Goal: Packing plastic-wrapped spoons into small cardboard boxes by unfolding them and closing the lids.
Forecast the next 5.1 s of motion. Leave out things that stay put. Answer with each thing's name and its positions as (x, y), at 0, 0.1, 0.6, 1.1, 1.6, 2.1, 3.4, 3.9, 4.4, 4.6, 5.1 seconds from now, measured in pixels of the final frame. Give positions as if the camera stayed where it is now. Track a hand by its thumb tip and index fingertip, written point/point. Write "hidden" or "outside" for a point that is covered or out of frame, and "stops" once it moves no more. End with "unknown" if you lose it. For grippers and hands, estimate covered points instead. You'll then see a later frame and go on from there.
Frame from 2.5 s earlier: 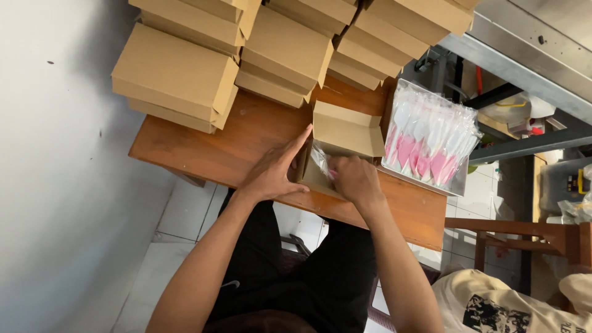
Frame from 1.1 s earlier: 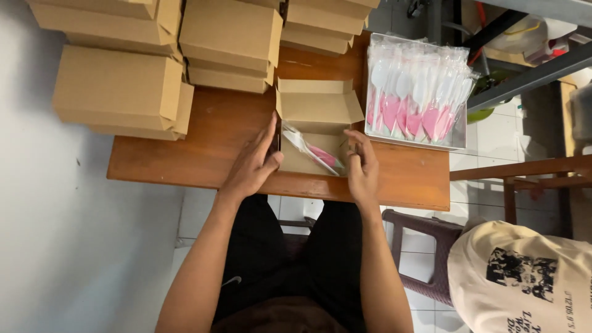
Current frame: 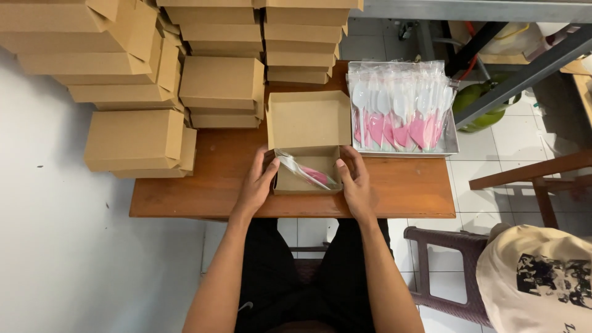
small brown cardboard box: (308, 148) (308, 148) (308, 167) (311, 174) (307, 178) (305, 175) (309, 164) (303, 164) (300, 160) (300, 160) (301, 155)
left hand: (280, 158)/(279, 143) (280, 158)/(280, 146) (272, 157)/(279, 143) (281, 163)/(283, 144) (265, 179)/(279, 144) (285, 185)/(282, 148) (275, 172)/(268, 147) (267, 169)/(270, 151) (265, 169)/(267, 154) (265, 169)/(266, 154) (256, 166)/(263, 154)
right hand: (342, 162)/(344, 146) (340, 163)/(344, 146) (343, 164)/(348, 142) (333, 171)/(352, 138) (358, 173)/(338, 152) (339, 170)/(340, 154) (337, 173)/(343, 156) (324, 183)/(326, 168) (312, 194)/(316, 165) (308, 196)/(314, 164) (306, 190)/(309, 162)

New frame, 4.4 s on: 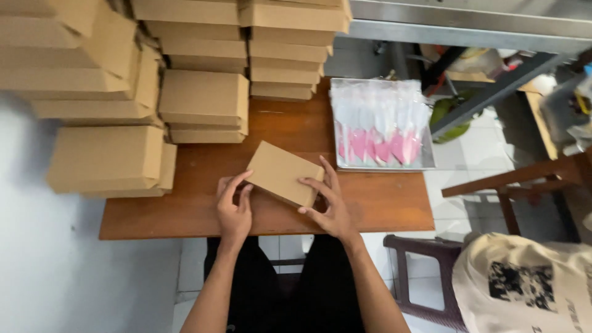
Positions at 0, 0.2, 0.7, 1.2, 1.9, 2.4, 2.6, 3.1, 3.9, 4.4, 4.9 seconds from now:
small brown cardboard box: (284, 174) (283, 173) (282, 170) (281, 174) (206, 218) (51, 160) (53, 152) (65, 148) stops
left hand: (248, 184)/(251, 169) (249, 184)/(250, 169) (240, 182)/(247, 169) (236, 193)/(228, 172) (170, 254)/(135, 233) outside (7, 177)/outside (27, 168)/outside (247, 190)/(250, 178) (227, 178)/(237, 175) (224, 176)/(233, 173)
right hand: (298, 210)/(302, 181) (294, 211)/(299, 180) (291, 205)/(294, 177) (290, 210)/(294, 183) (235, 277)/(258, 213) (291, 207)/(292, 186) (294, 207)/(292, 194) (290, 209)/(287, 199) (297, 198)/(294, 187) outside outside

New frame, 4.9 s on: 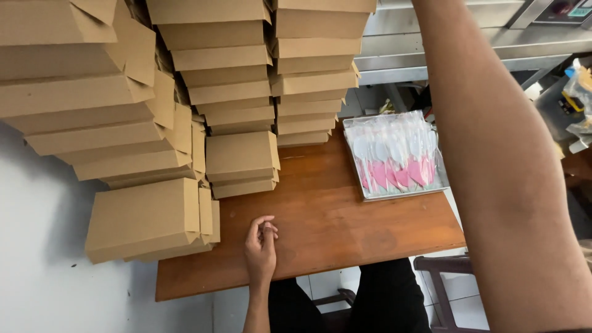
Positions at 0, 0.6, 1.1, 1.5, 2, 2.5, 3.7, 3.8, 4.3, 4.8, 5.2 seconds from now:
small brown cardboard box: hidden hidden (458, 31) (365, 198) (321, 230) (319, 215) (321, 211) (321, 211) (319, 210) stops
plastic-wrapped spoon set: hidden hidden hidden hidden hidden hidden hidden hidden (399, 150) (319, 225) (308, 222)
left hand: (267, 225)/(275, 221) (268, 225)/(276, 221) (267, 228)/(274, 225) (282, 231)/(283, 222) (309, 258)/(281, 206) (314, 261)/(278, 203) stops
right hand: (420, 23)/outside (461, 10)/outside (487, 51)/(553, 4) (388, 225)/(413, 213) (352, 246)/(356, 230) (349, 180)/(355, 172) (398, 165)/(402, 160) (402, 161)/(405, 158) (403, 157)/(398, 160) (327, 227)/(318, 221) (321, 228)/(313, 215)

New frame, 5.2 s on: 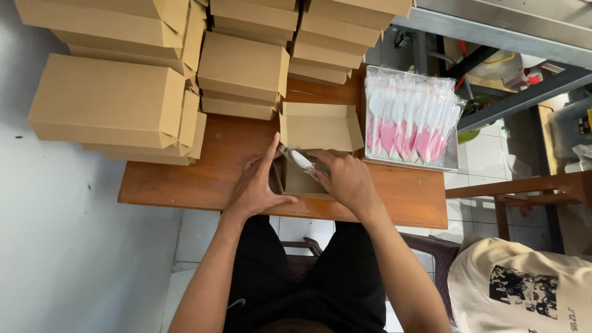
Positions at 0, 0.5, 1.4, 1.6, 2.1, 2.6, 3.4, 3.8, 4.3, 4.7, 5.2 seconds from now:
small brown cardboard box: (316, 149) (318, 148) (319, 149) (322, 150) (322, 149) (320, 151) (325, 155) (330, 155) (331, 165) (322, 181) (319, 177)
plastic-wrapped spoon set: (303, 163) (296, 163) (323, 179) (323, 179) (323, 179) (323, 179) (323, 179) (323, 179) (323, 179) hidden hidden
left hand: (300, 206)/(277, 134) (299, 206)/(277, 135) (301, 201)/(276, 135) (305, 199)/(290, 138) (307, 161)/(289, 140) (294, 151)/(291, 146) (299, 157)/(292, 146) (305, 154)/(295, 134) (295, 154)/(297, 139) (281, 174)/(302, 151) (305, 199)/(297, 150)
right hand: (316, 173)/(310, 157) (300, 166)/(300, 163) (355, 174)/(362, 149) (356, 178)/(341, 162) (356, 173)/(349, 149) (351, 163)/(352, 160) (356, 173)/(355, 163) (359, 176)/(370, 164) (358, 178)/(380, 156) (369, 187)/(360, 164) (354, 180)/(359, 166)

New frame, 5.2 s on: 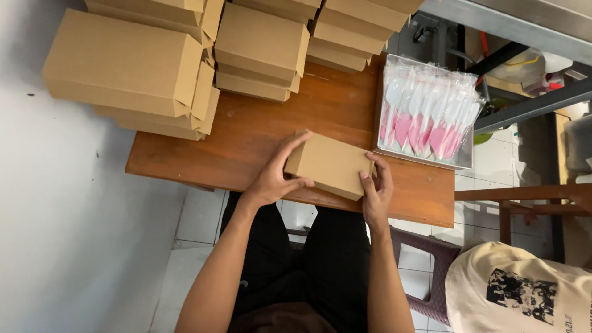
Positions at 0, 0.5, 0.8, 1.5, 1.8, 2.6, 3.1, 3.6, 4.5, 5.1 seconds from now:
small brown cardboard box: (330, 166) (330, 152) (332, 150) (332, 145) (326, 150) (204, 114) (80, 40) (81, 35) (108, 36) (108, 36)
left hand: (315, 185)/(311, 135) (304, 152)/(298, 129) (312, 155)/(308, 127) (289, 148)/(301, 126) (281, 154)/(289, 132) (125, 151)/(107, 138) outside outside unknown
right hand: (365, 172)/(371, 158) (346, 184)/(367, 165) (341, 186)/(363, 165) (333, 186)/(351, 157) (334, 189)/(347, 158) (248, 173)/(264, 113) (134, 90)/(140, 36) (134, 75)/(132, 28) (242, 138)/(266, 82) (285, 87)/(286, 51)

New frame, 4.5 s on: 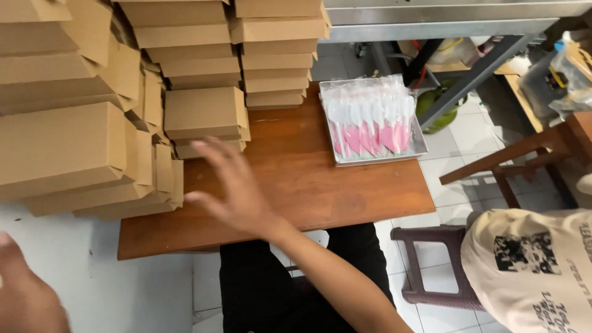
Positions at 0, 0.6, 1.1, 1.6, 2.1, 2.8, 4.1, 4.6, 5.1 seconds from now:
small brown cardboard box: (205, 113) (201, 115) (263, 143) (279, 184) (276, 172) (283, 171) (279, 165) (277, 162) (270, 170)
right hand: (187, 193)/(193, 143) (232, 137)/(220, 109) (291, 172)/(287, 145) (314, 202)/(306, 176) (313, 158)/(329, 120) (320, 146)/(328, 114) (296, 149)/(302, 116) (265, 171)/(252, 157) (260, 170)/(254, 167)

